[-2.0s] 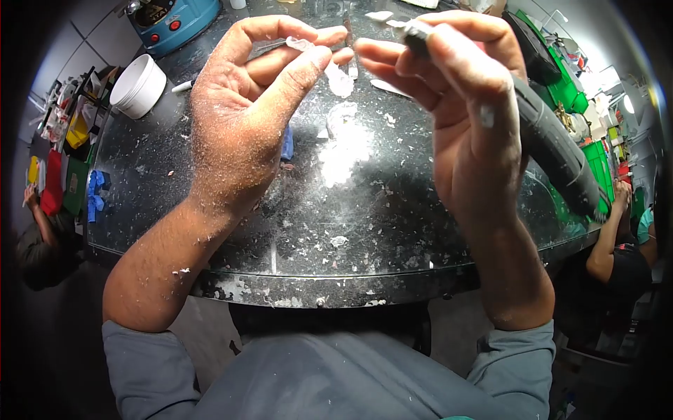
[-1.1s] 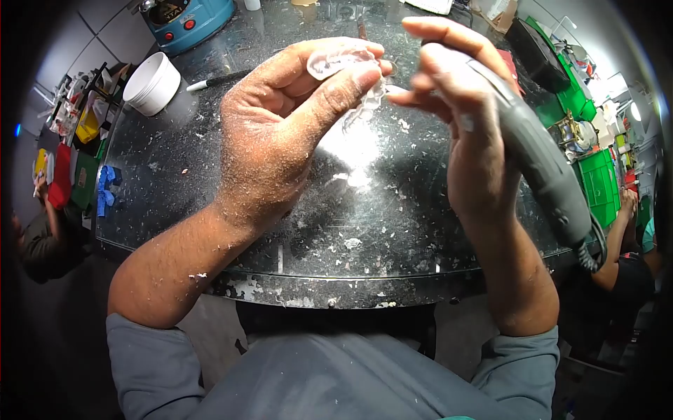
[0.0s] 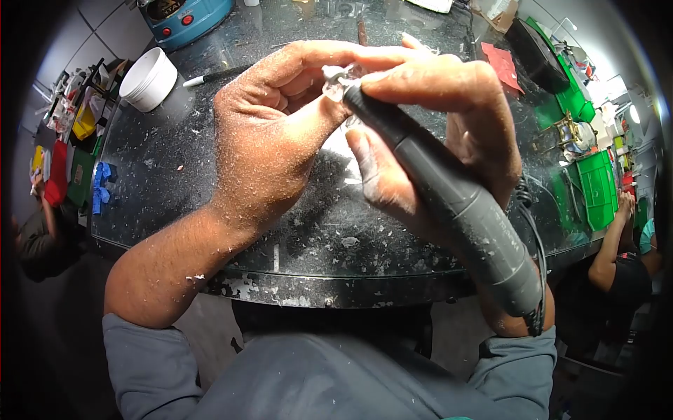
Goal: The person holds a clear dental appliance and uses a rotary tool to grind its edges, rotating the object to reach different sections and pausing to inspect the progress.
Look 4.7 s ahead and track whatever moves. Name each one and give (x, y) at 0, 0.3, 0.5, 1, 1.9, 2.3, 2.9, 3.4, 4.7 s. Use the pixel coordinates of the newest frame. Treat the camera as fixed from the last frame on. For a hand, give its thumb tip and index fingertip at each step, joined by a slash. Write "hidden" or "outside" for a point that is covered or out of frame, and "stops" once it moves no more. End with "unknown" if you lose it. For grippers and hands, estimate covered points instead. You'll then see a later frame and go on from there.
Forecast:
gray rotary grinding handpiece: (447, 189) (445, 195) (452, 194) (464, 196) (465, 192) (465, 196) (473, 189) (472, 190) (448, 204)
left hand: (356, 90)/(364, 51) (356, 87)/(358, 46) (357, 89)/(355, 50) (344, 87)/(358, 49) (330, 84)/(351, 47) (328, 86)/(349, 48) (322, 87)/(348, 49) (353, 95)/(350, 48) (352, 95)/(348, 60)
right hand: (365, 141)/(381, 85) (373, 138)/(389, 87) (373, 132)/(393, 80) (386, 139)/(403, 87) (381, 147)/(397, 86) (375, 154)/(396, 91) (380, 146)/(400, 82) (378, 146)/(406, 80) (371, 143)/(391, 89)

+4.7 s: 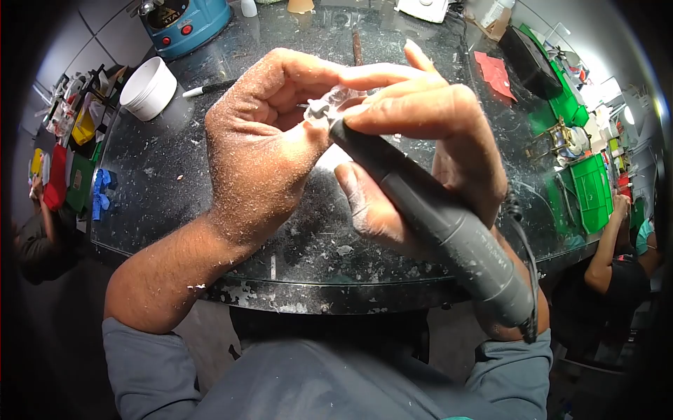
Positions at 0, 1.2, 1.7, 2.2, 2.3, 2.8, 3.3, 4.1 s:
clear dental aligner: (328, 104) (344, 88) (345, 83) (347, 88) (340, 86) stops
gray rotary grinding handpiece: (435, 213) (469, 124) (465, 125) (448, 168) (446, 163) (440, 161) (446, 155) (431, 166)
left hand: (346, 111)/(342, 77) (299, 81)/(337, 86) (292, 83)/(336, 88) (305, 94)/(327, 83) (310, 96)/(328, 83) (315, 108)/(321, 73) (316, 110)/(319, 69) (306, 114)/(301, 63)
right hand: (363, 156)/(381, 107) (375, 96)/(379, 67) (383, 84)/(384, 59) (379, 112)/(394, 74) (373, 120)/(386, 82) (364, 128)/(382, 80) (365, 129)/(377, 79) (354, 136)/(371, 81)

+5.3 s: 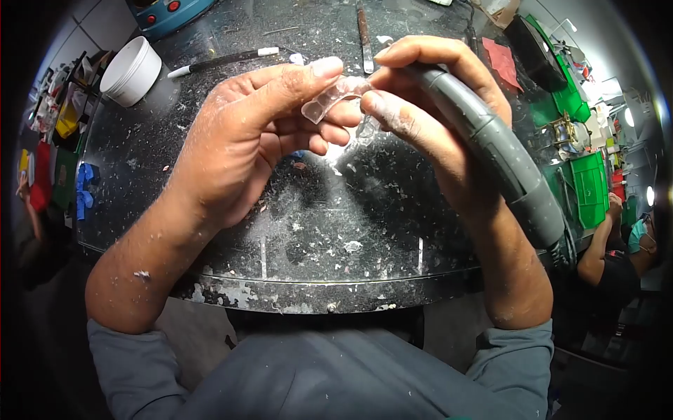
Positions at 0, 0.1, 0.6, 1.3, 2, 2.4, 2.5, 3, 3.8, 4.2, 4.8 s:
clear dental aligner: (345, 92) (350, 84) (370, 77) (357, 83) (358, 81) (360, 83) (360, 82) (364, 78) (362, 81) stops
gray rotary grinding handpiece: (503, 147) (501, 135) (515, 143) (481, 171) (468, 192) (470, 187) (470, 190) (502, 178) (504, 178) (496, 179) (492, 183)
left hand: (317, 62)/(343, 73) (313, 55)/(345, 75) (326, 74)/(351, 74) (322, 80)/(352, 74) (315, 89)/(349, 73) (321, 94)/(351, 74) (322, 95)/(355, 74) (326, 86)/(357, 73) (331, 91)/(359, 74) stops
right hand: (389, 96)/(394, 49) (393, 92)/(397, 49) (415, 73)/(421, 32) (396, 115)/(414, 65) (388, 129)/(418, 80) (392, 128)/(426, 77) (393, 125)/(426, 74) (414, 115)/(449, 66) (416, 124)/(436, 77) (408, 120)/(431, 77) (406, 129)/(431, 78)

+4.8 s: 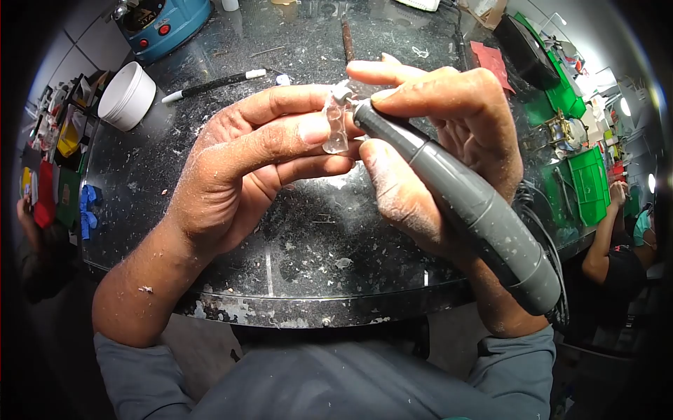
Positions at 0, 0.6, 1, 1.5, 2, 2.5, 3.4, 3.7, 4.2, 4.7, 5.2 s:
clear dental aligner: (336, 107) (337, 106) (336, 95) (335, 93) (336, 105) (339, 106) (341, 95) (339, 94) (337, 96) stops
right hand: (381, 149)/(397, 99) (348, 195)/(388, 103) (355, 186)/(393, 99) (387, 153)/(410, 99) (379, 146)/(405, 98) (374, 161)/(400, 110) (377, 171)/(395, 112) (380, 164)/(398, 111) (398, 137)/(419, 85) (395, 140)/(415, 87) (386, 145)/(411, 91)

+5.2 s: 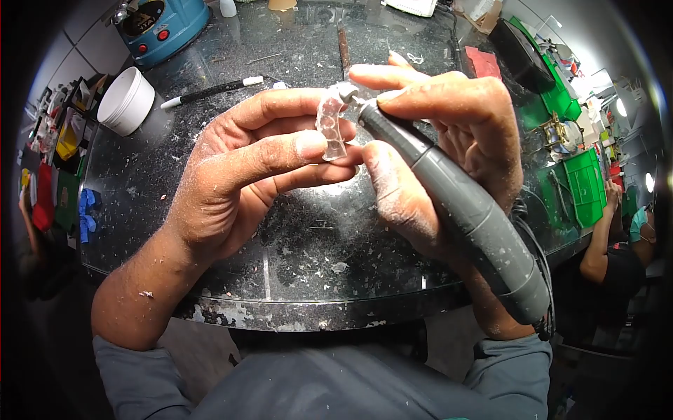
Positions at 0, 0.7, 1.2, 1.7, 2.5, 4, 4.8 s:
right hand: (380, 152)/(403, 100) (379, 155)/(400, 100) (382, 158)/(405, 103) (373, 166)/(402, 104) (373, 167)/(402, 103) (375, 154)/(404, 103) (385, 155)/(410, 97)

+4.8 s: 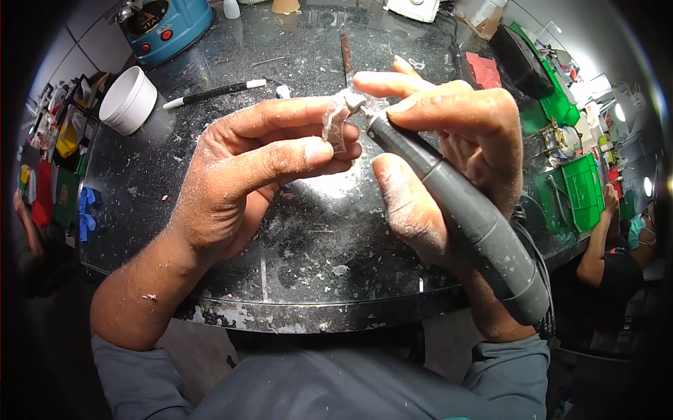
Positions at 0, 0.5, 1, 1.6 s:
right hand: (388, 160)/(414, 105) (390, 169)/(421, 109) (394, 170)/(424, 111) (398, 174)/(420, 114)

